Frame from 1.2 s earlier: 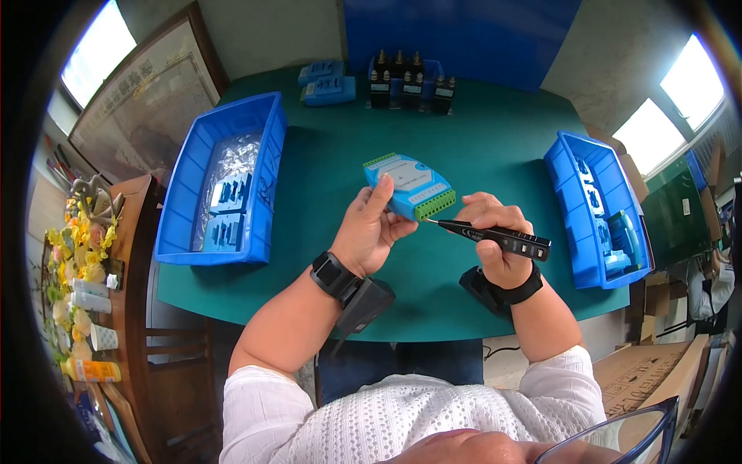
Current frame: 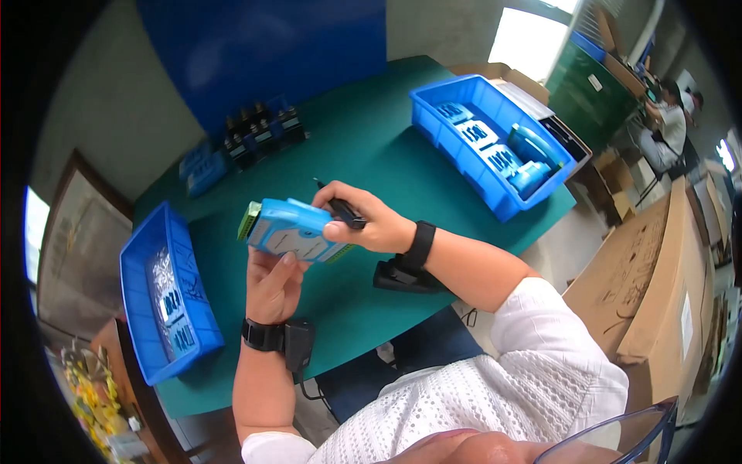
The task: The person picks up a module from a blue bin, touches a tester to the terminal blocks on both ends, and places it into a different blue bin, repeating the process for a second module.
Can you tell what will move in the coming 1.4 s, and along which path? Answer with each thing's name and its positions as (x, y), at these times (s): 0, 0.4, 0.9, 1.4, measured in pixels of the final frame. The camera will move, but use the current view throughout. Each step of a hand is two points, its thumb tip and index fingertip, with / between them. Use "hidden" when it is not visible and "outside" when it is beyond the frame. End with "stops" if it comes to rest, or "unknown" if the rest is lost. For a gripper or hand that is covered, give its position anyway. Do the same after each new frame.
blue module with green terminal blocks: (294, 231) (292, 229) (310, 245) (329, 258)
black tester pen: (342, 208) (341, 211) (369, 208) (369, 203)
left hand: (293, 254)/(276, 218) (299, 251)/(276, 214) (298, 263)/(292, 243) (305, 285)/(330, 282)
right hand: (324, 231)/(318, 208) (320, 249)/(317, 210) (334, 207)/(337, 220) (338, 215)/(342, 209)

